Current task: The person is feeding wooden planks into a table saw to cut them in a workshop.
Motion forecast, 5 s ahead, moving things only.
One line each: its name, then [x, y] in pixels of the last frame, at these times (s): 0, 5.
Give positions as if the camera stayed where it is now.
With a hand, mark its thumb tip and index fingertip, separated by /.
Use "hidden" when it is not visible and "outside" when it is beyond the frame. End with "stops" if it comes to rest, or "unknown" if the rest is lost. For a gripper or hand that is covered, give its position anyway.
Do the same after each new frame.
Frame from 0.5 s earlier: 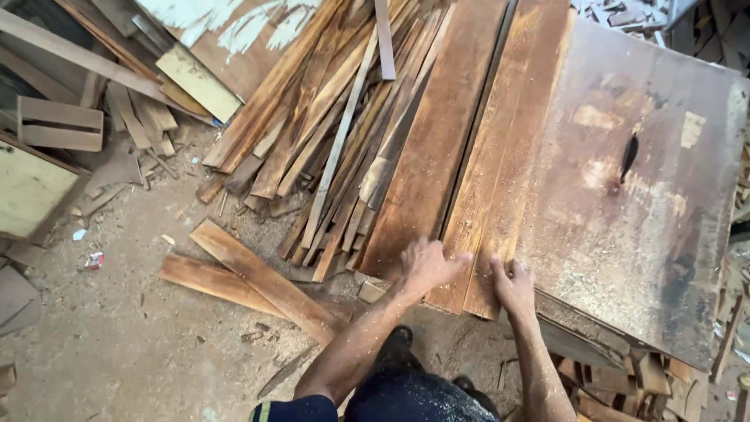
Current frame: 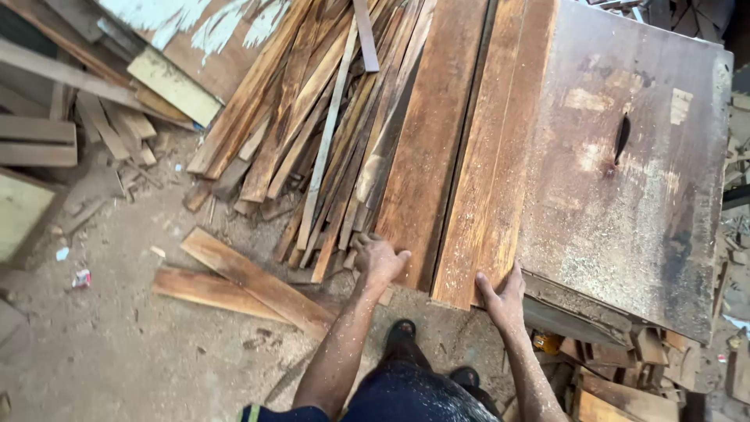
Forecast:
reddish-brown wooden plank: [432, 138] [593, 272]
left hand: [408, 252]/[367, 237] [580, 284]/[582, 239]

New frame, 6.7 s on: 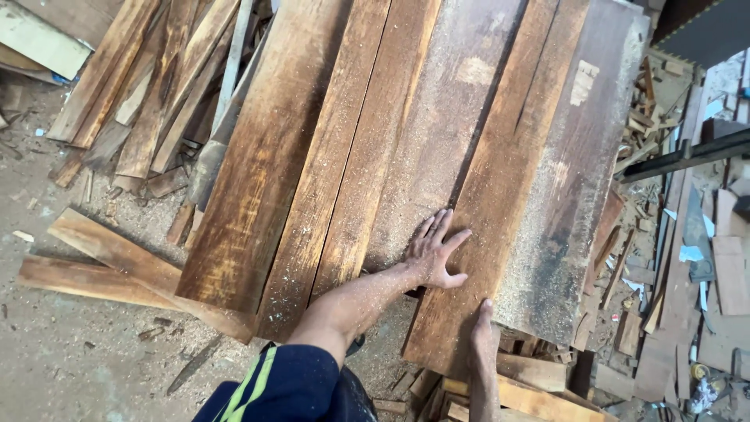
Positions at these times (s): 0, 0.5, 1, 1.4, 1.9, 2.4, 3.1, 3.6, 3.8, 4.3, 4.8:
reddish-brown wooden plank: [504, 170] [499, 179] [505, 157] [507, 126] [508, 128] [511, 102] [514, 90] [519, 87] [517, 90] [518, 81] [481, 20]
left hand: [462, 275]/[468, 227] [446, 289]/[442, 252] [419, 336]/[424, 290] [426, 302]/[437, 260] [424, 288]/[431, 259] [445, 258]/[444, 229] [448, 233]/[453, 200] [455, 211]/[463, 179] [459, 200]/[463, 165] [458, 173]/[463, 143] [440, 104]/[437, 84]
right hand: [490, 302]/[467, 323] [453, 372]/[466, 341] [463, 355]/[475, 330] [469, 325]/[485, 300] [485, 314]/[487, 290] [494, 284]/[497, 259] [496, 248]/[503, 231] [502, 228]/[511, 208] [507, 216]/[509, 197] [503, 194]/[509, 180] [558, 161]/[560, 146]

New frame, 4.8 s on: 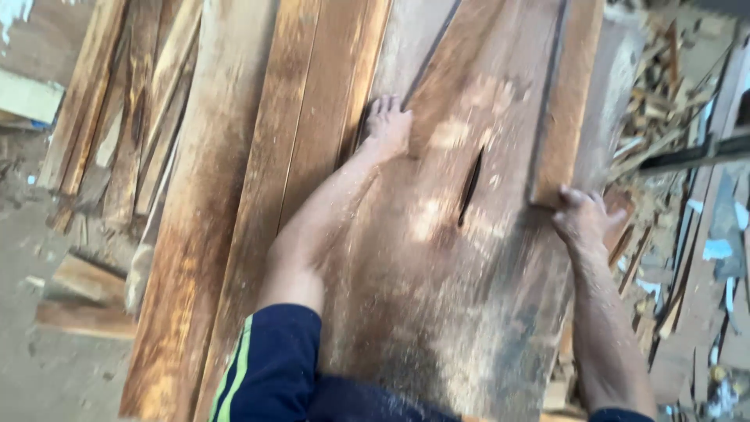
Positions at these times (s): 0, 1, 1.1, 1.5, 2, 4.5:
reddish-brown wooden plank: [457, 47] [409, 285] [411, 306] outside outside [196, 416]
narrow sawn wooden strip: [568, 94] [566, 318] [566, 337] outside outside [259, 404]
wide golden-brown plank with a pale end: [205, 193] [205, 193] [205, 193] [205, 193] [205, 193] outside
left hand: [411, 151]/[407, 125] outside/[328, 402] outside/[329, 403] outside outside outside

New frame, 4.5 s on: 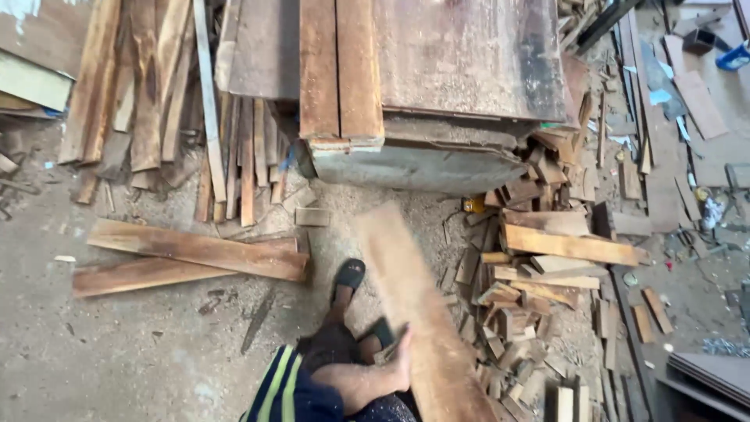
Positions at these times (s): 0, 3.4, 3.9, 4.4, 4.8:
wide golden-brown plank with a pale end: [428, 334] [462, 117] [460, 108] [457, 107] [452, 93]
left hand: [409, 322]/[418, 331] [453, 136]/[443, 100] stops

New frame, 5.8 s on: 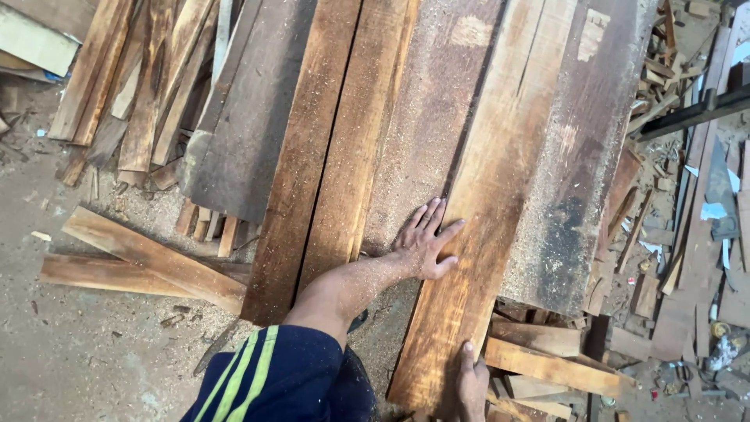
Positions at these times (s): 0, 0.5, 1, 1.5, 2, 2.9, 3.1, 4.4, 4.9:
wide golden-brown plank with a pale end: [489, 188] [489, 177] [490, 159] [495, 152] [492, 149] [497, 147] [494, 135] [502, 97] [506, 84]
left hand: [453, 261]/[462, 218] [453, 261]/[459, 215] [449, 263]/[457, 213] [448, 263]/[456, 214] [453, 268]/[453, 211] [417, 328]/[422, 280] [420, 322]/[425, 273] [427, 281]/[435, 228] [426, 251]/[439, 206]
right hand: [471, 343]/[458, 359] [474, 324]/[463, 341] [479, 307]/[470, 321] [479, 288]/[471, 301] [480, 268]/[469, 281] [470, 337]/[475, 319] [474, 332]/[479, 309] [484, 288]/[486, 266] [486, 264]/[490, 243]

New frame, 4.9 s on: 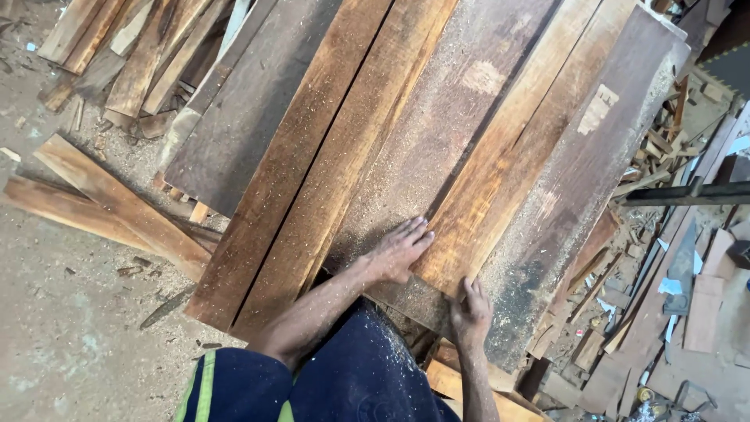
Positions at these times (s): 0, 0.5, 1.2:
wide golden-brown plank with a pale end: [527, 131] [529, 131] [541, 110]
left hand: [405, 270]/[430, 231] [427, 266]/[431, 232] [428, 235]/[449, 205]
right hand: [458, 295]/[468, 278] [462, 295]/[473, 272] [473, 267]/[488, 245]

